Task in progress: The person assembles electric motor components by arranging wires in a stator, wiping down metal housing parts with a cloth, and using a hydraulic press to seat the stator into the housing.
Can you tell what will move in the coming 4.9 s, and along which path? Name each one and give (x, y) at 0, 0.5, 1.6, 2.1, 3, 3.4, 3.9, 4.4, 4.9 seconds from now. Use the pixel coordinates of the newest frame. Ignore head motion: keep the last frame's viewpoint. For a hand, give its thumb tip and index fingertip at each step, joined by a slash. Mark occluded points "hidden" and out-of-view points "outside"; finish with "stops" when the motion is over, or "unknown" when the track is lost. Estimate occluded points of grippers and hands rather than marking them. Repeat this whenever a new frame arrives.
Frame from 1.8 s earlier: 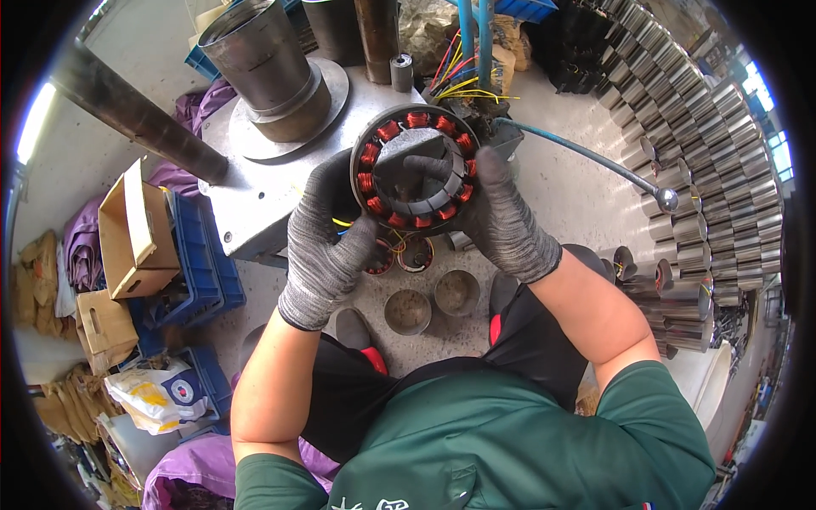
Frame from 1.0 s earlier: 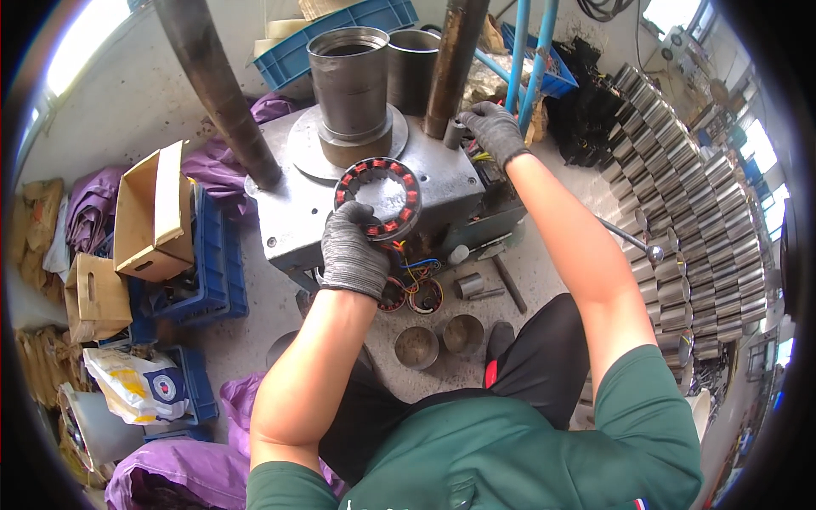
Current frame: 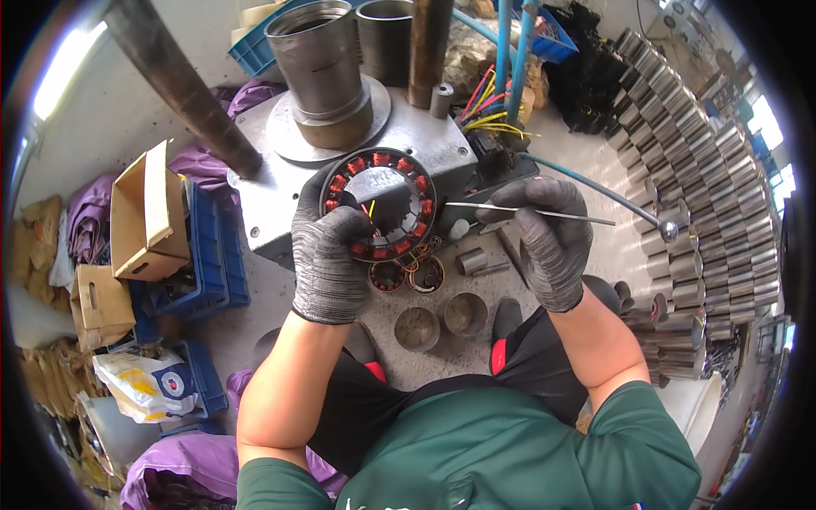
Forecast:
copper-wound stator with colored wires: (379, 204) (404, 206) (405, 213) (419, 218) (461, 175) (439, 213) (432, 202) (433, 218) (439, 227)
thin metal rod: (529, 213) (502, 247) (492, 208) (494, 212) (525, 180) (508, 204) (502, 202) (508, 171) (515, 221)
left hand: (357, 222)/(355, 168) (389, 215)/(383, 165) (389, 232)/(381, 169) (411, 221)/(400, 168) (369, 177)/(403, 188) (425, 215)/(439, 181) (429, 224)/(387, 158) (425, 231)/(394, 165) (422, 242)/(404, 173)
right hand: (520, 216)/(528, 189) (484, 240)/(482, 226) (473, 216)/(462, 186) (479, 211)/(456, 195) (489, 193)/(498, 160) (479, 233)/(481, 202) (501, 201)/(487, 174) (525, 187)/(503, 164) (513, 231)/(498, 215)

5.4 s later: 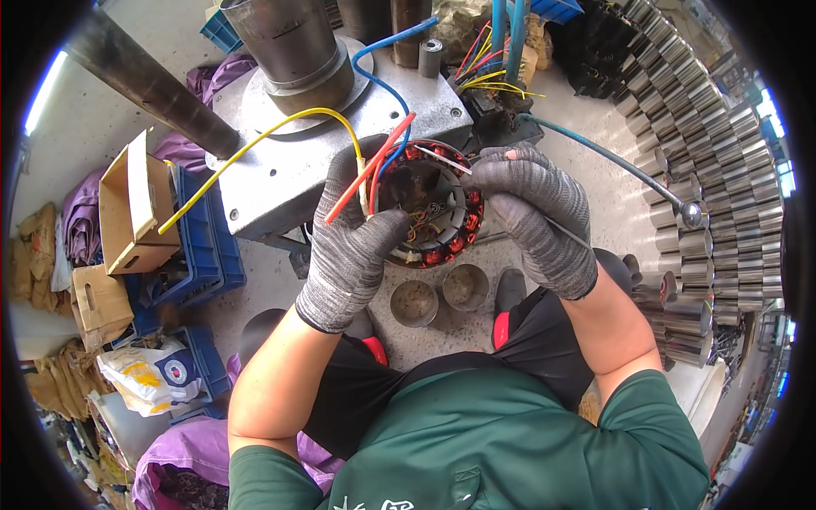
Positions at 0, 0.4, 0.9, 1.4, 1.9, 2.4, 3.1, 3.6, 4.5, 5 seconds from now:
copper-wound stator with colored wires: (425, 204) (434, 210) (439, 212) (435, 216) (430, 211) (433, 214) (440, 223) (432, 210) (420, 190) (427, 180)
thin metal rod: (504, 194) (511, 208) (513, 200) (504, 185) (509, 198) (506, 211) (498, 210) (557, 143) (479, 190) (487, 178)
left hand: (413, 217)/(388, 138) (422, 226)/(401, 152) (419, 229)/(397, 152) (405, 230)/(398, 156) (411, 227)/(390, 147) (418, 229)/(396, 154) (408, 233)/(400, 163) (414, 228)/(386, 141) (407, 214)/(350, 130) (291, 155)/(368, 125)
right hand: (493, 203)/(479, 182) (498, 203)/(483, 193) (510, 196)/(481, 188) (513, 194)/(485, 185) (508, 205)/(482, 189) (493, 208)/(478, 198) (505, 223)/(476, 210) (559, 149)/(532, 125) (467, 195)/(438, 177) (474, 185)/(450, 169)

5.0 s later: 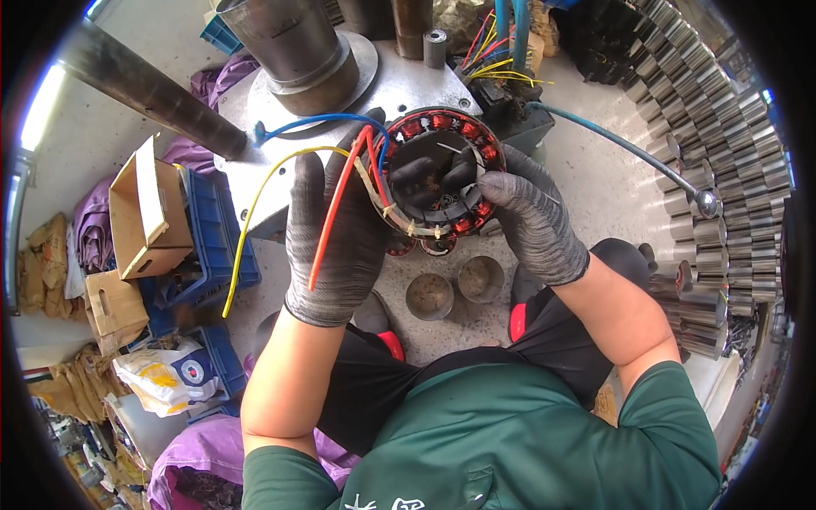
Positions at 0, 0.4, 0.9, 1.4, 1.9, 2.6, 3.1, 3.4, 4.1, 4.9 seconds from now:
copper-wound stator with colored wires: (436, 173) (428, 192) (432, 206) (441, 204) (438, 204) (436, 208) (433, 203) (436, 202) (433, 200) (454, 187)
thin metal rod: (497, 170) (507, 185) (493, 195) (498, 186) (484, 180) (477, 180) (473, 181) (477, 181) (474, 176) (513, 162)
left hand: (295, 155)/(373, 120) (364, 151)/(394, 130) (441, 188)/(405, 131) (436, 203)/(428, 141) (416, 193)/(417, 142) (422, 195)/(422, 146) (414, 180)/(409, 128) (420, 190)/(410, 126) (421, 175)/(410, 118) (438, 222)/(439, 168)
right hand: (484, 177)/(460, 161) (470, 188)/(450, 163) (450, 220)/(442, 177) (454, 217)/(450, 172) (449, 221)/(451, 170) (449, 224)/(453, 176) (437, 234)/(443, 177) (443, 228)/(445, 173) (440, 220)/(446, 170) (483, 199)/(472, 138)

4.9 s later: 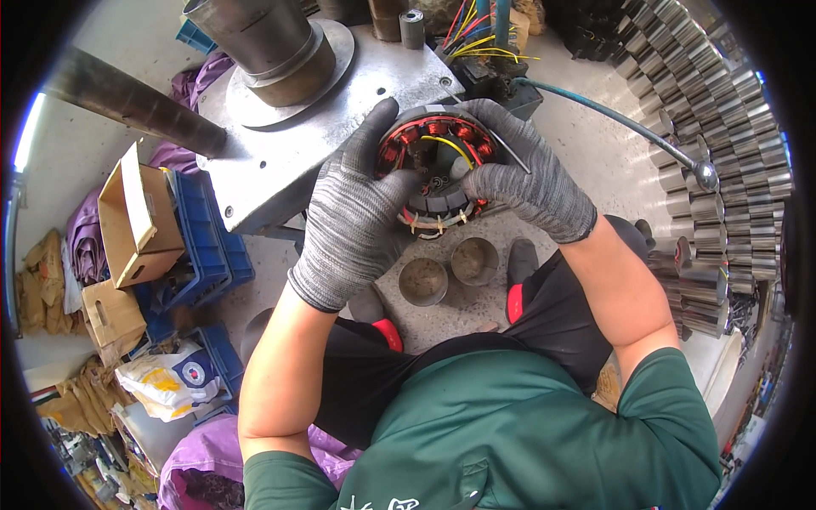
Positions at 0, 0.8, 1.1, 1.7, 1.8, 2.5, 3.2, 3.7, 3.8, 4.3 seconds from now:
copper-wound stator with colored wires: (436, 168) (354, 126) (358, 125) (367, 124) (369, 127) (352, 134) (303, 119) (250, 110) (252, 115) (262, 108)
thin metal rod: (497, 139) (551, 183) (521, 193) (512, 195) (509, 202) (535, 167) (500, 86) outside outside hidden
left hand: (422, 205)/(420, 149) (384, 170)/(361, 150) (393, 173)/(359, 157) (388, 172)/(364, 161) (394, 173)/(368, 161) (391, 182)/(349, 160) (329, 152)/(325, 135) (259, 123)/(284, 114) (249, 124)/(283, 111) (237, 147)/(278, 110)
right hand: (467, 179)/(453, 116) (529, 189)/(513, 167) (496, 188)/(482, 172) (483, 188)/(471, 165) (480, 187)/(465, 167) (500, 162)/(485, 139) (494, 91)/(482, 71) outside/(429, 3) (426, 5)/(427, 6) (441, 192)/(437, 168)

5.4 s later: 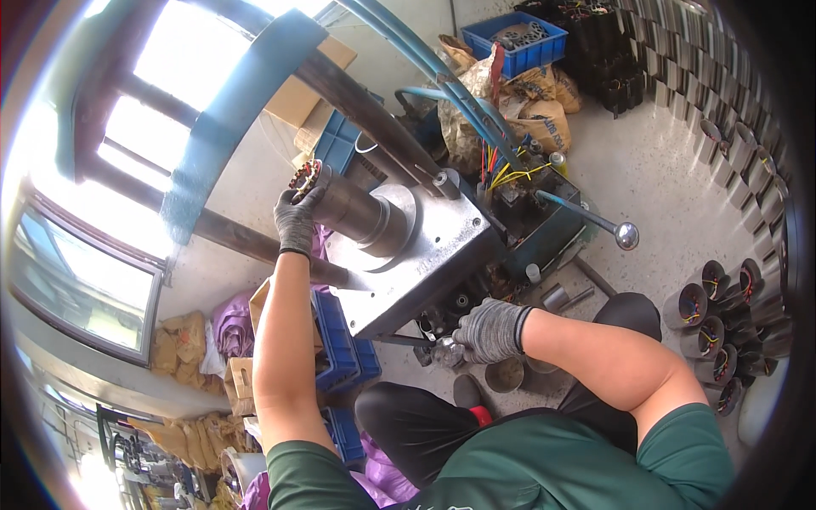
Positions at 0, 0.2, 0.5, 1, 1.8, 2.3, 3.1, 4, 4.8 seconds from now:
shiny steel housing sleeve: (542, 366) (542, 366) (542, 366) (542, 366) (559, 345) (544, 333) (455, 298) (276, 178) (273, 170)
blue press lever with ball knob: (580, 212) (580, 212) (580, 212) (580, 212) (580, 212) (580, 212) (573, 213) (530, 145) (551, 167)
left hand: (321, 190)/(308, 190) (322, 191)/(310, 191) (327, 192)/(311, 187) (334, 231)/(310, 221) (439, 312)/(435, 297) (469, 333)/(465, 319) (473, 338)/(454, 309) (315, 204)/(289, 200) (260, 160)/(252, 165)
right hand: (470, 358)/(472, 346) (468, 362)/(471, 348) (470, 362)/(471, 348) (492, 340)/(491, 324) (560, 329)/(566, 314) (556, 323)/(558, 313) (585, 270)/(588, 239) (523, 105)/(527, 55) (531, 82)/(531, 75)

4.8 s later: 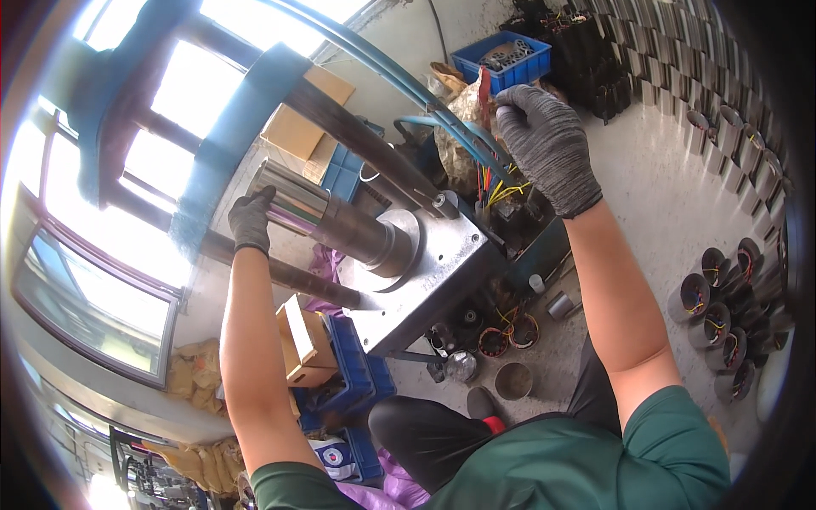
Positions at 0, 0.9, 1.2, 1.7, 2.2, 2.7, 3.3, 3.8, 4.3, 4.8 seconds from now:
blue press lever with ball knob: (535, 178) (537, 184) (553, 187) (566, 216) (574, 233) (568, 235) (570, 233) (561, 229) (564, 231) (521, 177)
left hand: (275, 189)/(268, 194) (277, 181)/(259, 183) (324, 233)/(303, 231) (394, 264)/(366, 259) (397, 259)/(370, 253) stops
right hand: (506, 105)/(506, 98) (510, 114)/(509, 111) (523, 140)/(519, 127) (599, 262)/(582, 242) (603, 298)/(618, 287) (603, 293)/(618, 283) (606, 286)/(617, 278) (610, 274)/(601, 264) (617, 275)/(608, 270) (496, 87)/(490, 84)

